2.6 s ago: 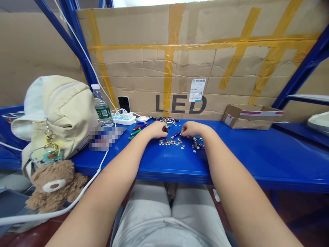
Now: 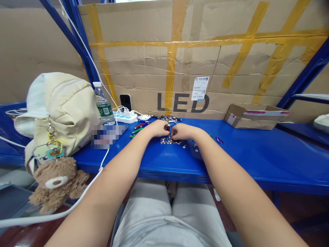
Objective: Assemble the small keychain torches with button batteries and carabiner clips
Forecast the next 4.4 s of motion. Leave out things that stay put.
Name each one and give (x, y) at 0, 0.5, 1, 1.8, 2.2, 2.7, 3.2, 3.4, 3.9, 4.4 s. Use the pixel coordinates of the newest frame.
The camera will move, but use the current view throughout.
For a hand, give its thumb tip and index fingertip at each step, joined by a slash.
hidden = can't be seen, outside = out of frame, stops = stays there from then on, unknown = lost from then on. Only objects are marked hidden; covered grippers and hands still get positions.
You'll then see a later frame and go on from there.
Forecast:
right hand: (175, 138)/(175, 140) (170, 139)/(168, 139) (169, 137)/(167, 137) (172, 128)/(171, 128) (172, 139)/(168, 139) (174, 139)/(168, 139) (175, 141)/(170, 140) (175, 139)/(173, 138) (173, 126)/(172, 126) (172, 121)/(171, 121)

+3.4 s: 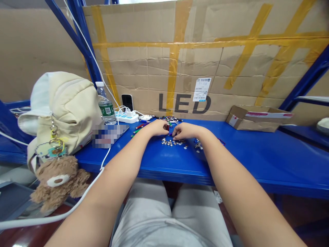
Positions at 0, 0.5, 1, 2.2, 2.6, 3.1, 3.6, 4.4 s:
red torch body: (167, 128) (168, 128) (170, 124) (173, 119) (174, 120) (175, 121) (173, 121) hidden
left hand: (167, 133)/(167, 131) (168, 133)/(168, 132) (171, 128)/(171, 130) (176, 119)/(176, 123) (175, 118)/(177, 123) (177, 119)/(178, 125) (178, 128)/(179, 127) (176, 129)/(177, 130)
right hand: (176, 140)/(174, 139) (174, 127)/(173, 126) (174, 121)/(173, 121) (173, 115)/(176, 116) (172, 114)/(176, 117) (174, 114)/(177, 117) (172, 121)/(176, 121) (185, 136)/(186, 134)

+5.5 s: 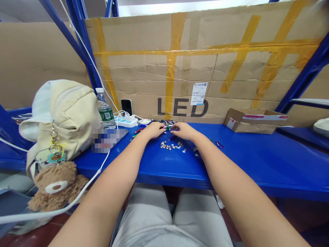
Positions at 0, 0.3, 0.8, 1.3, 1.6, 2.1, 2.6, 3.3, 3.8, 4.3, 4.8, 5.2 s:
red torch body: hidden hidden (163, 130) (166, 131) (165, 129) (167, 128) (171, 127) (171, 121) (170, 124) (176, 125) (164, 121) (168, 127)
left hand: (165, 129)/(164, 132) (164, 126)/(164, 128) (164, 133)/(163, 136) (165, 135)/(164, 137) (165, 135)/(165, 132) (167, 134)/(167, 135) (170, 131)/(173, 131) (171, 122)/(173, 120) (173, 126)/(174, 124) (175, 125)/(178, 126) (168, 121)/(167, 120) (172, 128)/(172, 130)
right hand: (172, 131)/(171, 130) (167, 134)/(164, 135) (168, 136)/(167, 136) (170, 133)/(169, 128) (171, 133)/(168, 132) (173, 133)/(165, 123) (174, 132)/(171, 126) (174, 114)/(177, 122) (175, 117)/(178, 125) (175, 118)/(177, 127) (184, 140)/(188, 140) (179, 129)/(179, 128)

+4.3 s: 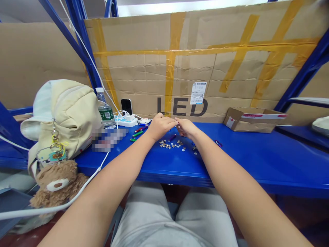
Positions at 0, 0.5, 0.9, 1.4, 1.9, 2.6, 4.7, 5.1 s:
red torch body: (175, 123) (164, 120) (168, 126) (171, 125) (171, 125) (171, 124) hidden hidden
green torch body: (137, 134) (137, 134) (137, 134) (137, 134) (137, 134) (137, 134) hidden (154, 136)
left hand: (175, 124)/(178, 125) (167, 120)/(167, 119) (172, 127)/(172, 129) (173, 126)/(174, 128) (173, 124)/(174, 126) (173, 124)/(174, 126) (147, 136)/(147, 133) (158, 139)/(155, 136)
right hand: (175, 117)/(176, 126) (184, 139)/(187, 138) (179, 128)/(178, 127) (176, 122)/(177, 128) (174, 122)/(177, 128) (176, 121)/(178, 127) (178, 144)/(178, 143) (177, 145)/(178, 145)

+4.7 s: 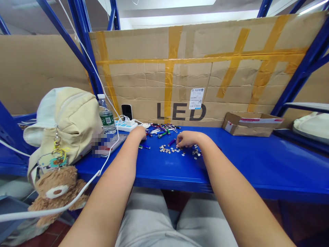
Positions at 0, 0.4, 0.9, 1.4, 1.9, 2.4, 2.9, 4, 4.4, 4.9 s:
green torch body: hidden (154, 141) (157, 137) (164, 133) (165, 136) (165, 135) (164, 134) stops
left hand: (147, 141)/(147, 138) (158, 144)/(155, 141) (159, 142)/(156, 141) (164, 136)/(163, 136) (165, 141)/(164, 139) (165, 141)/(164, 139) (163, 140)/(163, 138) stops
right hand: (177, 149)/(178, 148) (177, 150)/(177, 149) (174, 148)/(173, 148) (175, 149)/(174, 149) (169, 132)/(168, 131) (172, 133)/(167, 132) (167, 147)/(164, 146) (169, 132)/(167, 132) (169, 134)/(165, 134) (164, 144)/(161, 146)

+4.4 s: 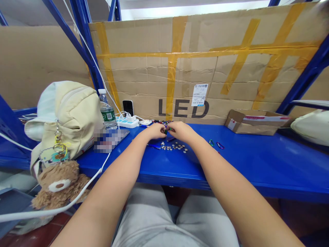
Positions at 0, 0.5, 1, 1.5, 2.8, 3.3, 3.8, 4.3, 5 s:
green torch body: (164, 130) (164, 130) (165, 130) (164, 130) (166, 130) (168, 131) (170, 130) (171, 127) (168, 128)
left hand: (164, 136)/(165, 135) (165, 137)/(162, 135) (165, 135)/(162, 134) (163, 136)/(164, 134) (165, 136)/(164, 135) (166, 137)/(165, 136) (170, 134)/(170, 136) (172, 130)/(169, 134) (170, 132)/(166, 134)
right hand: (171, 130)/(167, 131) (166, 141)/(163, 143) (167, 143)/(164, 144) (169, 136)/(168, 135) (196, 145)/(203, 144) (184, 134)/(187, 136) (175, 125)/(174, 124) (172, 124)/(169, 124) (176, 145)/(174, 144)

